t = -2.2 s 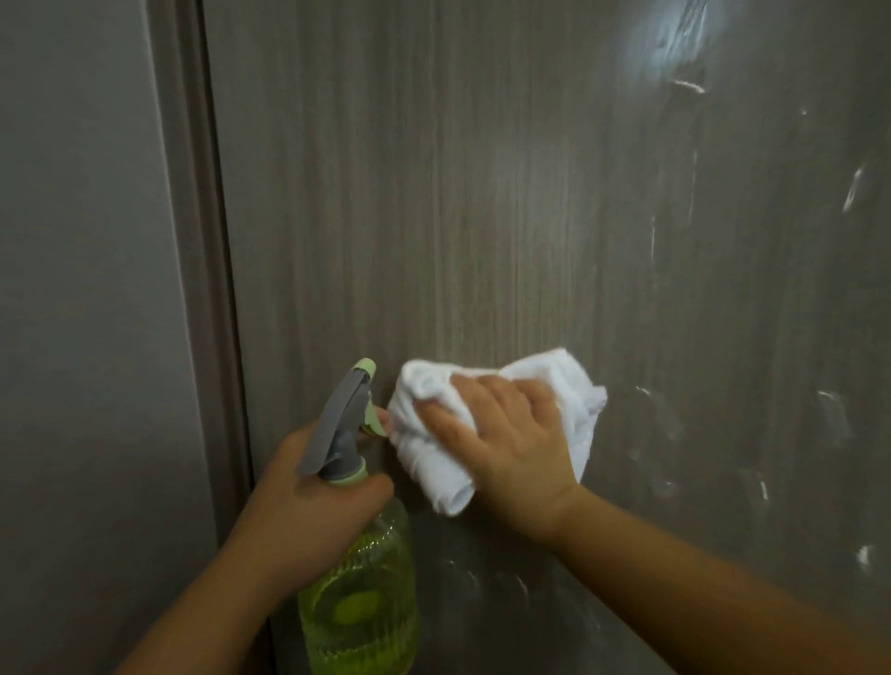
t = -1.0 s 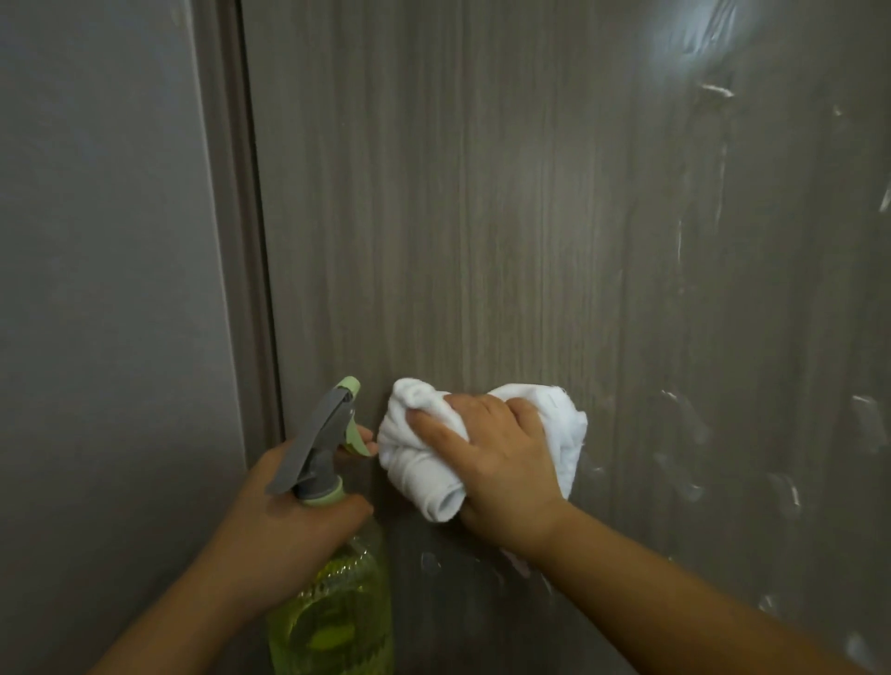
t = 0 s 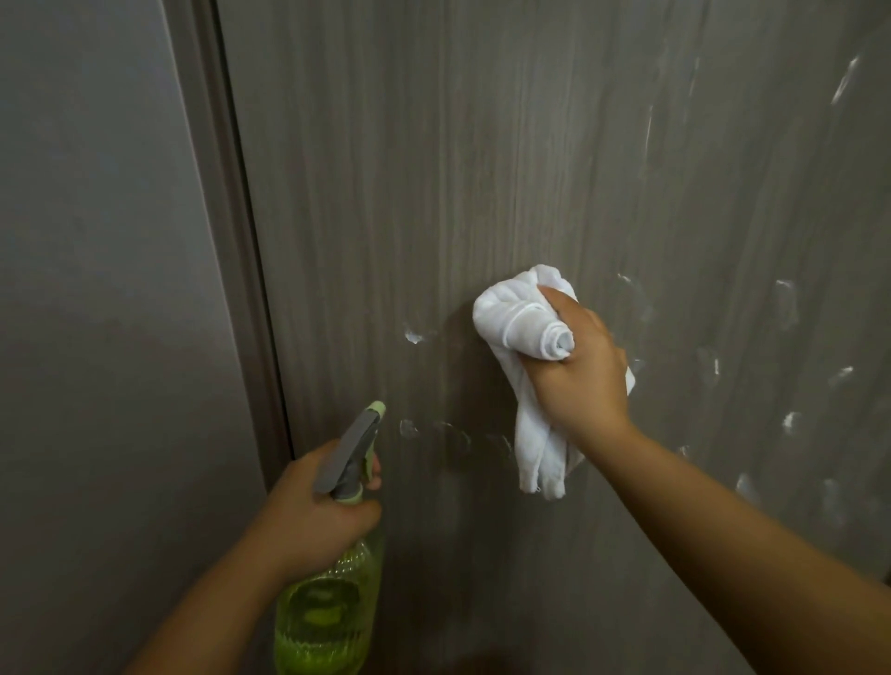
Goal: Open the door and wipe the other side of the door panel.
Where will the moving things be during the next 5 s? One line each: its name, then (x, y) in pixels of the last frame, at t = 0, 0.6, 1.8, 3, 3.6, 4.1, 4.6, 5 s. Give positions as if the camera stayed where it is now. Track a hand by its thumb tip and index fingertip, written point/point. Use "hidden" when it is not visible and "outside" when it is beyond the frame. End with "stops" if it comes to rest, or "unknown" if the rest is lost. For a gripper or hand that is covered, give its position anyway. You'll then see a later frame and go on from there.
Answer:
green spray bottle: (336, 554) (344, 517) (327, 495) (349, 579) (342, 604) (340, 571) (336, 575) (327, 585)
white cloth: (543, 365) (467, 287) (444, 330) (572, 416) (529, 371) (453, 415) (453, 305) (442, 441)
left hand: (370, 510)/(382, 473) (370, 471)/(388, 419) (359, 452)/(368, 404) (383, 526)/(393, 499) (382, 547)/(402, 519) (373, 519)/(380, 482) (370, 527)/(381, 479) (363, 529)/(371, 493)
right hand: (530, 311)/(529, 287) (422, 292)/(421, 241) (404, 335)/(390, 298) (555, 361)/(559, 328) (503, 356)/(499, 311) (420, 433)/(392, 407) (412, 309)/(399, 268) (420, 476)/(381, 445)

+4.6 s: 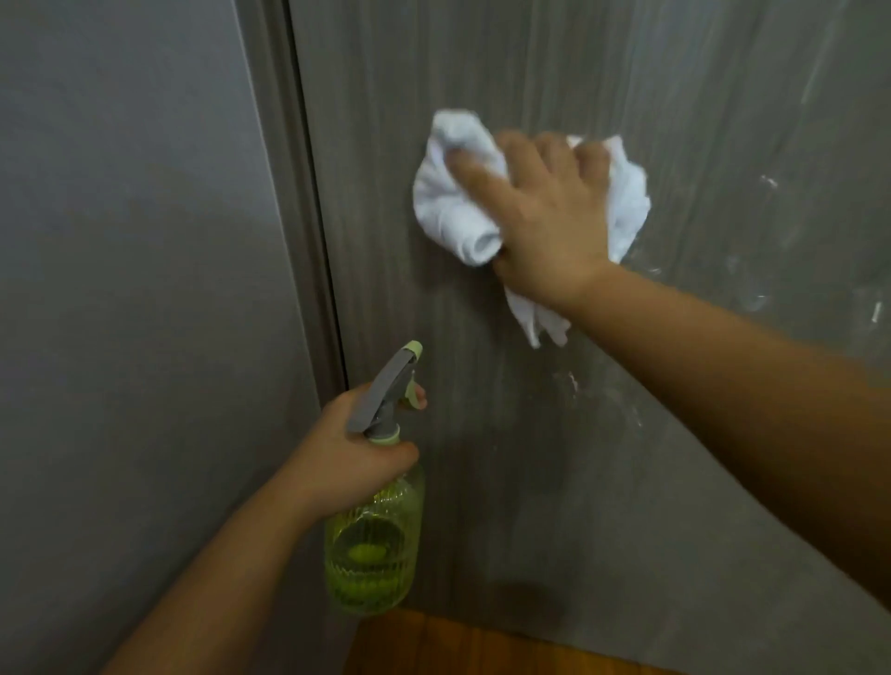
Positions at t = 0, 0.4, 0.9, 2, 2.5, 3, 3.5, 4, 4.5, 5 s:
green spray bottle: (377, 488) (369, 496) (398, 523) (655, 433) (631, 415) (629, 372) (640, 327) (745, 209) (810, 96) (797, 82)
white cloth: (529, 209) (499, 371) (630, 389) outside (724, 286) (793, 95) (723, 293) outside outside outside
left hand: (415, 447)/(429, 399) (408, 448)/(418, 413) (441, 485)/(457, 447) (685, 381)/(707, 345) (660, 374)/(684, 363) (655, 336)/(676, 261) (677, 294)/(701, 235) (823, 146)/(827, 113) (870, 31)/outside (866, 23)/outside
right hand: (479, 212)/(468, 158) (472, 404)/(433, 368) (582, 396)/(578, 330) (880, 83)/outside (653, 299)/(658, 254) (716, 108)/outside (664, 336)/(647, 274) outside outside (812, 57)/outside

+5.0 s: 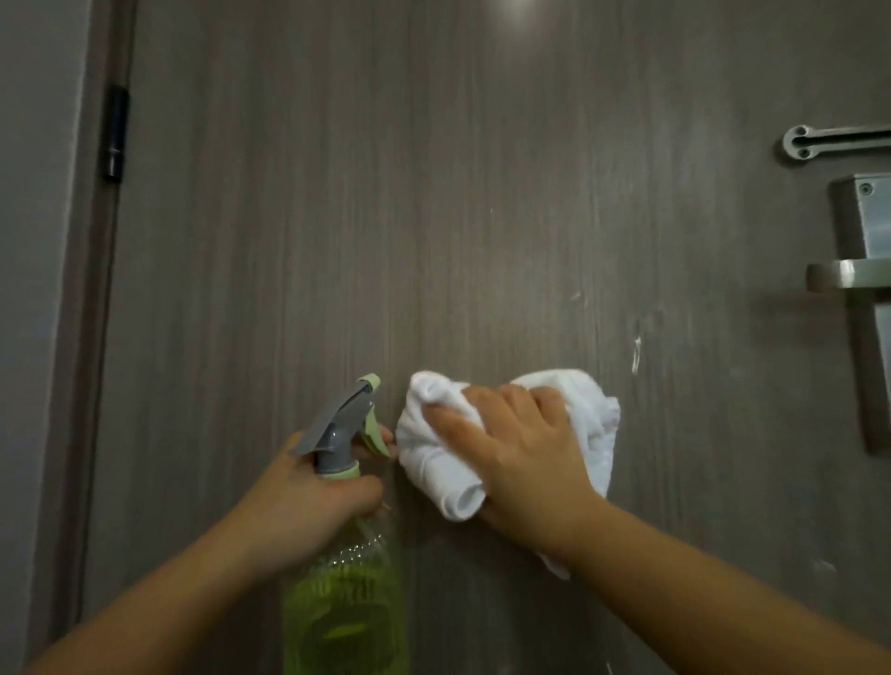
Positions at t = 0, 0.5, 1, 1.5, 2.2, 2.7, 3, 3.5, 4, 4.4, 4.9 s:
green spray bottle: (343, 546) (291, 570) (264, 621) (437, 579) (531, 486) (479, 498) (454, 497) (384, 522) (412, 505) (368, 501) (457, 534)
white cloth: (507, 443) (514, 317) (460, 517) (739, 455) (724, 358) (635, 437) (672, 345) (593, 434) (594, 249) (532, 366) (761, 424)
left hand: (386, 502)/(407, 430) (333, 519)/(363, 457) (334, 548)/(360, 489) (493, 523)/(515, 466) (575, 448)/(590, 405) (534, 468)/(526, 430) (500, 468)/(508, 405) (424, 469)/(448, 419) (450, 448)/(470, 400) (406, 452)/(436, 412) (494, 487)/(514, 430)
right hand: (456, 463)/(441, 397) (478, 299)/(482, 227) (401, 569)/(385, 499) (737, 401)/(727, 385) (713, 313)/(773, 254) (573, 422)/(589, 357) (655, 295)/(683, 230) (538, 430)/(536, 366) (566, 212)/(589, 149) (487, 378)/(470, 317) (732, 396)/(740, 325)

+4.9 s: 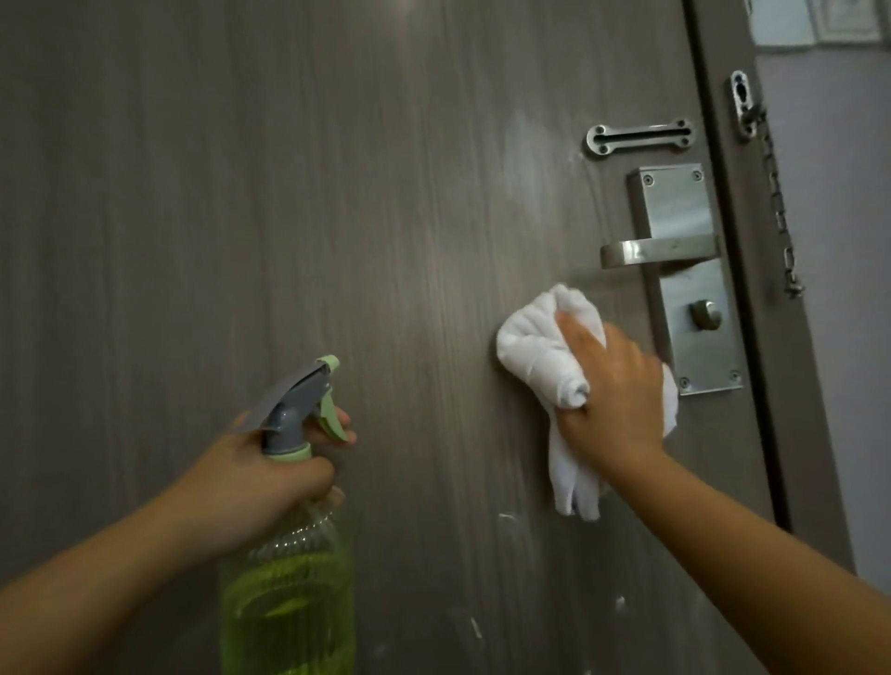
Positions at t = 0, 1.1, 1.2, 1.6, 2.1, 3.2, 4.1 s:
green spray bottle: (288, 532) outside outside outside outside outside outside
white cloth: (578, 387) (578, 527) (622, 535) (667, 580) (552, 458) (508, 515) (482, 617)
left hand: (325, 479)/(352, 421) (408, 624)/(431, 563) (421, 672)/(443, 603) outside outside/(465, 665) outside outside
right hand: (554, 365)/(558, 302) (550, 461)/(534, 436) (602, 474)/(583, 451) (643, 515)/(627, 493) (526, 443)/(526, 398) (469, 500)/(472, 449) (447, 597)/(453, 538)

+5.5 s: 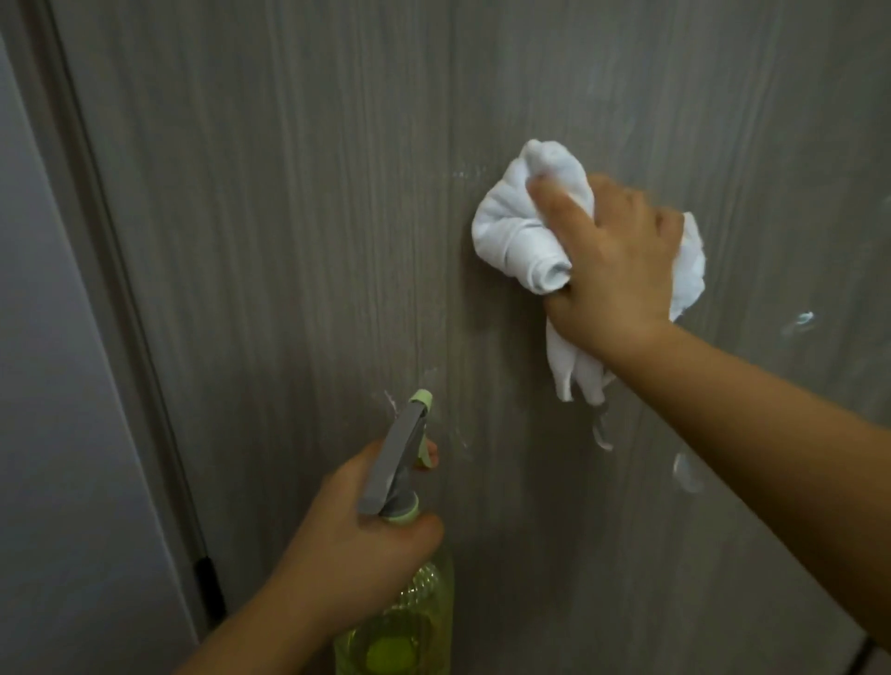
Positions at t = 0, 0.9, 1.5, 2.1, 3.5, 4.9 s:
green spray bottle: (397, 564) (344, 548) (334, 498) (282, 570) (365, 594) (556, 541)
white cloth: (578, 257) (641, 287) (512, 168) (451, 350) (527, 466) (691, 348)
left hand: (436, 511)/(444, 462) (386, 503)/(394, 468) (369, 434)/(375, 387) (320, 495)/(329, 448) (408, 529)/(417, 478) (588, 513)/(603, 450)
right hand: (537, 235)/(543, 179) (611, 222)/(621, 160) (459, 160)/(454, 75) (406, 349)/(382, 306) (500, 507)/(460, 481) (643, 352)/(660, 297)

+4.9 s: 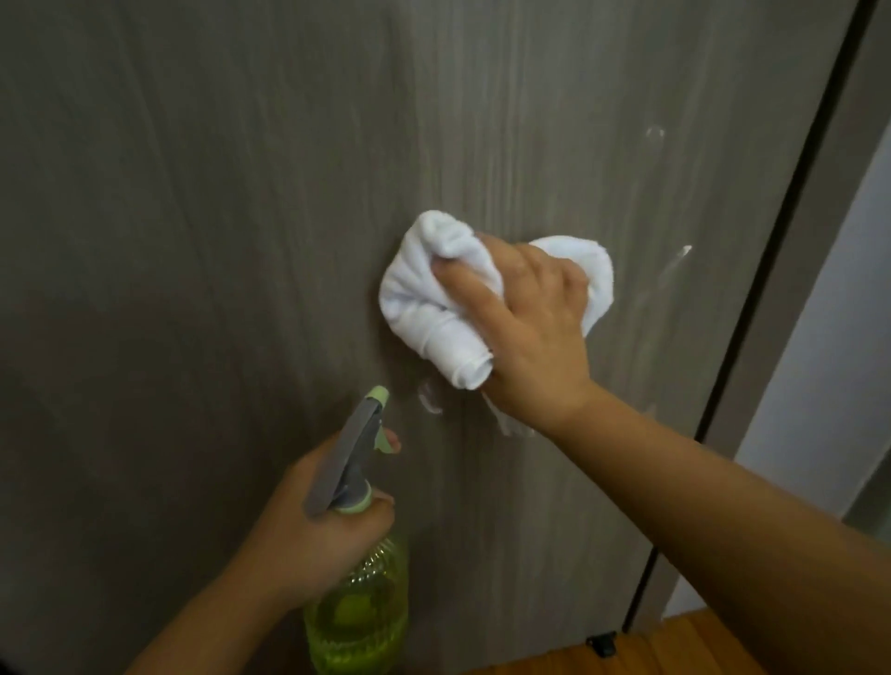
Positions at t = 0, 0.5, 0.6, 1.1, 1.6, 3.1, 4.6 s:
green spray bottle: (356, 546) (327, 575) (323, 580) (330, 568) (412, 577) (451, 486) (449, 533)
white cloth: (487, 303) (471, 445) (472, 417) (469, 393) (607, 426) (602, 356) (630, 430)
left hand: (392, 504)/(410, 428) (359, 535)/(377, 476) (355, 539)/(381, 470) (355, 528)/(379, 463) (454, 532)/(474, 470) (491, 444)/(498, 396) (489, 487)/(507, 444)
right hand: (444, 312)/(449, 250) (436, 458)/(409, 434) (441, 418)/(421, 378) (438, 391)/(425, 355) (573, 428)/(579, 368) (565, 352)/(574, 298) (615, 390)/(616, 351)

